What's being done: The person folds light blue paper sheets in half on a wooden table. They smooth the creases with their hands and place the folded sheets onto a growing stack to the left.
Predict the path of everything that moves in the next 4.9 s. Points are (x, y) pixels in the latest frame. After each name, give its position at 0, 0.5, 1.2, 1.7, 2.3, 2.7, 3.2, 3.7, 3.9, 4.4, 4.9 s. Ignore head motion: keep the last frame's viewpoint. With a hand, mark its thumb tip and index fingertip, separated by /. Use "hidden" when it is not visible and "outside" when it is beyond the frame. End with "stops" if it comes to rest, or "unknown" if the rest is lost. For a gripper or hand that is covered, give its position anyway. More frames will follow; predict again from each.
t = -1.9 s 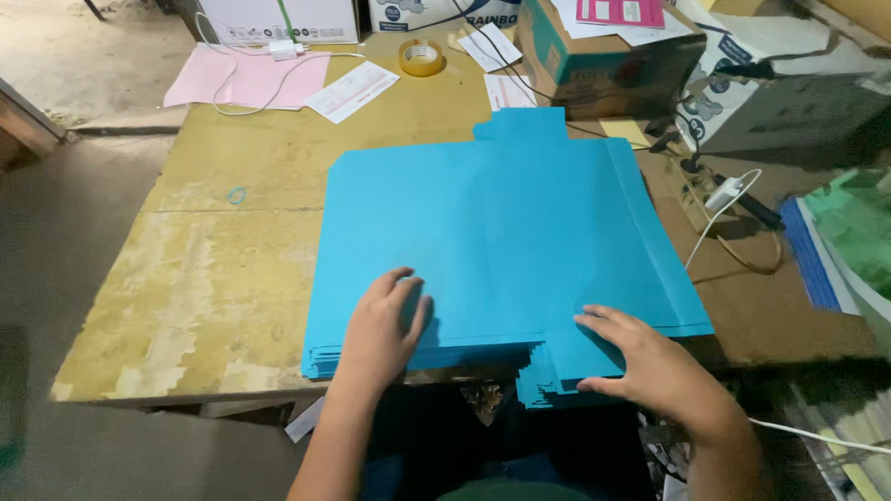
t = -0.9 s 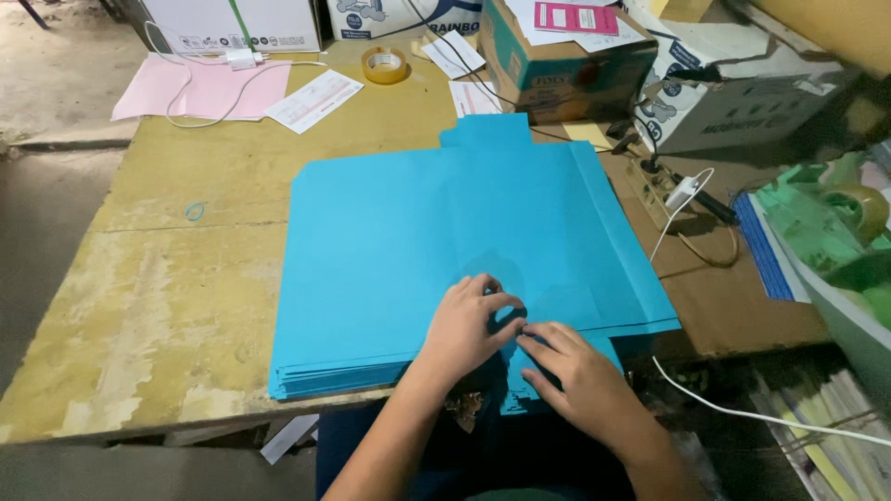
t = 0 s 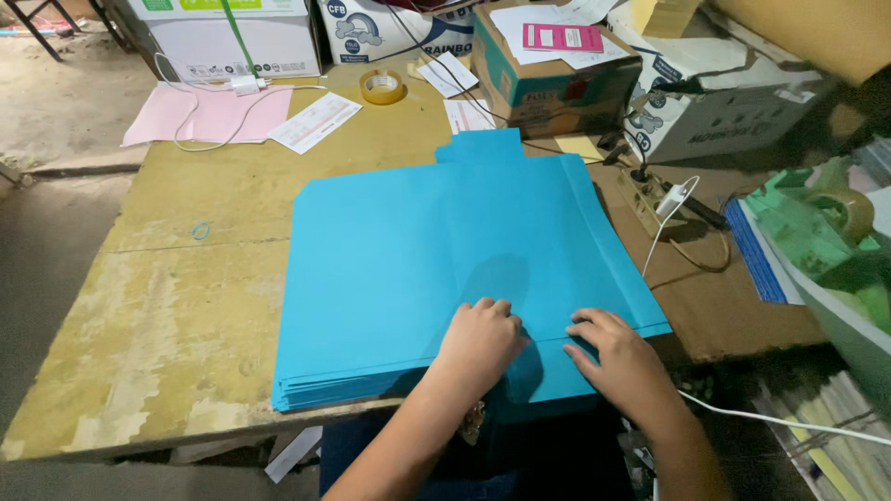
light blue paper folder sheet: (459, 262) (457, 259) (440, 257) (441, 264) (428, 262) (421, 262) (424, 263) (423, 260) (426, 259) (425, 264) (429, 270)
left hand: (525, 340)/(507, 337) (513, 336)/(517, 337) (498, 337)/(505, 334) (551, 340)/(525, 308) (571, 310)/(551, 268) (575, 333)/(576, 292) (575, 330)/(569, 290) (559, 312)/(569, 287) (551, 311)/(567, 285) (555, 312)/(569, 285) (560, 312)/(572, 283)
right hand: (566, 350)/(567, 332) (568, 330)/(554, 318) (624, 333)/(637, 286) (642, 302)/(624, 288) (587, 326)/(573, 305) (594, 331)/(579, 302) (601, 316)/(581, 291) (573, 281)/(566, 248) (560, 268)/(561, 234) (591, 289)/(581, 256) (559, 229)/(557, 214)

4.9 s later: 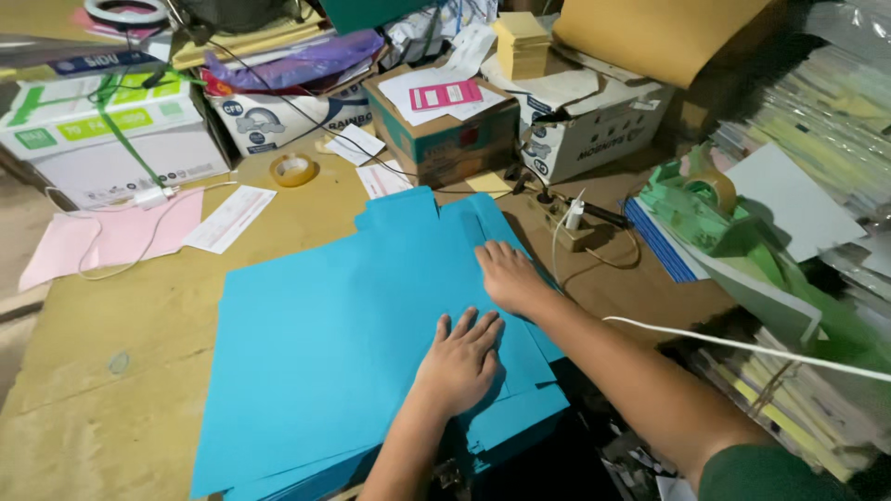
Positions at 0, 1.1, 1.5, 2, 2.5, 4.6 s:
light blue paper folder sheet: (365, 341) (357, 337) (357, 337) (359, 338) (371, 321) (382, 324)
left hand: (494, 351)/(501, 318) (494, 355)/(502, 323) (492, 355)/(489, 315) (471, 309)/(459, 277) (466, 373)/(487, 307) (330, 476)/(290, 416)
right hand: (482, 268)/(478, 254) (525, 367)/(508, 328) (522, 337)/(520, 301) (501, 339)/(498, 300) (510, 340)/(510, 313) (549, 317)/(517, 309)

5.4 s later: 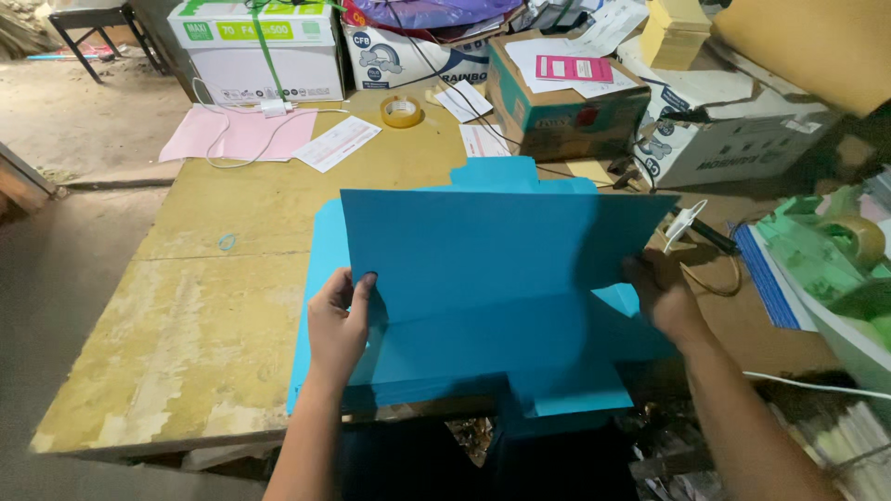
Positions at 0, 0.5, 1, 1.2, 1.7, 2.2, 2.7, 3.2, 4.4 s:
light blue paper folder sheet: (498, 264) (463, 272) (464, 276) (466, 272) (476, 277) (467, 273) (464, 275) (457, 279) (570, 352)
left hand: (367, 280)/(373, 290) (365, 276)/(346, 269) (428, 268)/(412, 237) (448, 255)/(431, 226) (439, 253)/(422, 227) (407, 247)/(373, 231) (411, 283)/(384, 258) (415, 323)/(401, 290) (385, 317)/(397, 287)
right hand: (636, 251)/(631, 268) (575, 279)/(574, 250) (564, 287)/(557, 258) (553, 286)/(538, 257) (444, 269)/(443, 236) (515, 234)/(530, 213) (532, 280)/(549, 251) (547, 331)/(570, 300) (628, 252)/(611, 241)

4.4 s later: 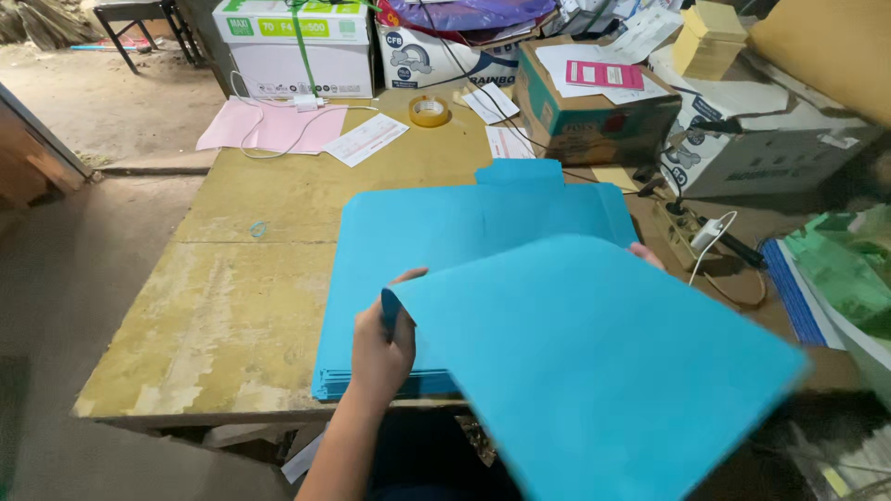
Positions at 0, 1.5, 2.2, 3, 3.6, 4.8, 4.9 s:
light blue paper folder sheet: (592, 355) (453, 285) (208, 292) (208, 298) (212, 301) (199, 304) (202, 303)
left hand: (416, 308)/(427, 279) (436, 340)/(420, 370) (204, 353)/(188, 373) (190, 366)/(127, 388) (183, 371)/(115, 394) (168, 380)/(124, 401) (168, 377)/(101, 404)
right hand: (654, 260)/(636, 249) (559, 340)/(561, 310) (573, 334)/(580, 315) (571, 336)/(578, 316) stops

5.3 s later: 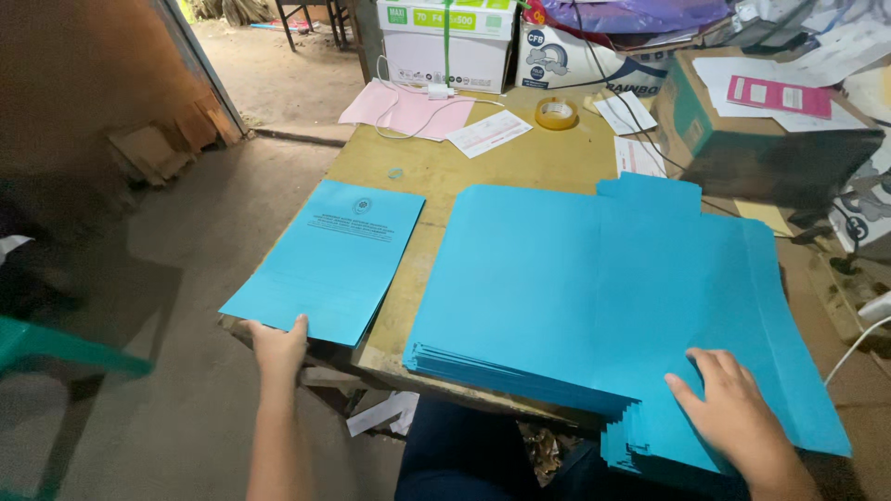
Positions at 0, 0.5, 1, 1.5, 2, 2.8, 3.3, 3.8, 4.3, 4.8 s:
light blue paper folder sheet: (610, 299) (610, 299) (610, 299) (610, 299) (610, 299) (607, 297) (608, 297) (608, 294) (599, 290) (571, 300)
left hand: (301, 316)/(237, 323) (301, 316)/(236, 323) (329, 326)/(278, 303) (441, 314)/(442, 311) (615, 399)/(604, 357) (656, 369)/(667, 347) (670, 406)/(669, 384) (654, 391)/(654, 397) (659, 389)/(658, 392) (617, 396)/(611, 398)
right hand: (670, 375)/(689, 351) (661, 374)/(679, 349) (504, 362)/(503, 328) (693, 412)/(692, 373) (698, 463)/(692, 405) (692, 413)/(695, 375) (699, 407)/(691, 389) (671, 400)/(667, 391) (757, 414)/(740, 397) (875, 390)/(837, 363)

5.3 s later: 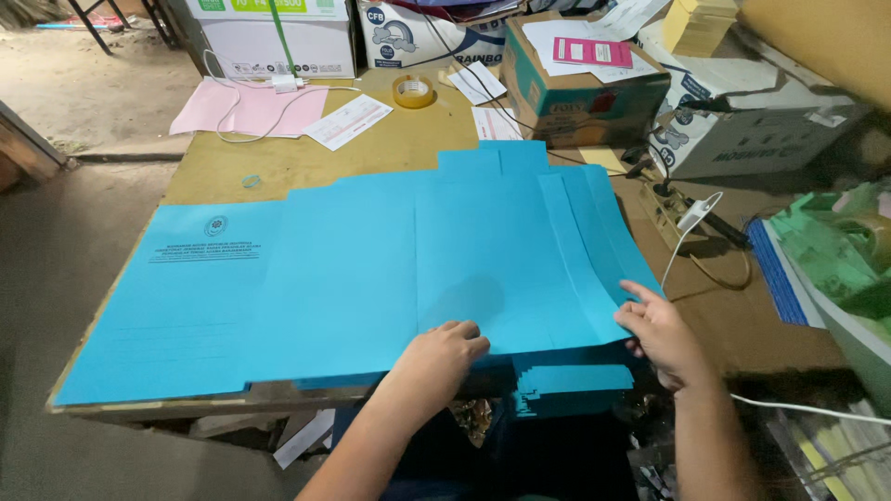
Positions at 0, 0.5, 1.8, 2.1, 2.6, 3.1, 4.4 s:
light blue paper folder sheet: (434, 270) (423, 267) (421, 280) (425, 275) (423, 276) (421, 274) (473, 254)
left hand: (464, 366)/(477, 362) (559, 287)/(554, 258) (548, 289)/(536, 253) (550, 288)/(538, 253) (554, 283)/(540, 246) (557, 267)/(538, 238) (547, 371)/(564, 311)
right hand: (618, 316)/(626, 282) (592, 316)/(580, 291) (530, 213)/(535, 190) (530, 201)/(536, 181) (579, 341)/(582, 309) (563, 297)/(579, 276) (582, 310)/(565, 311)

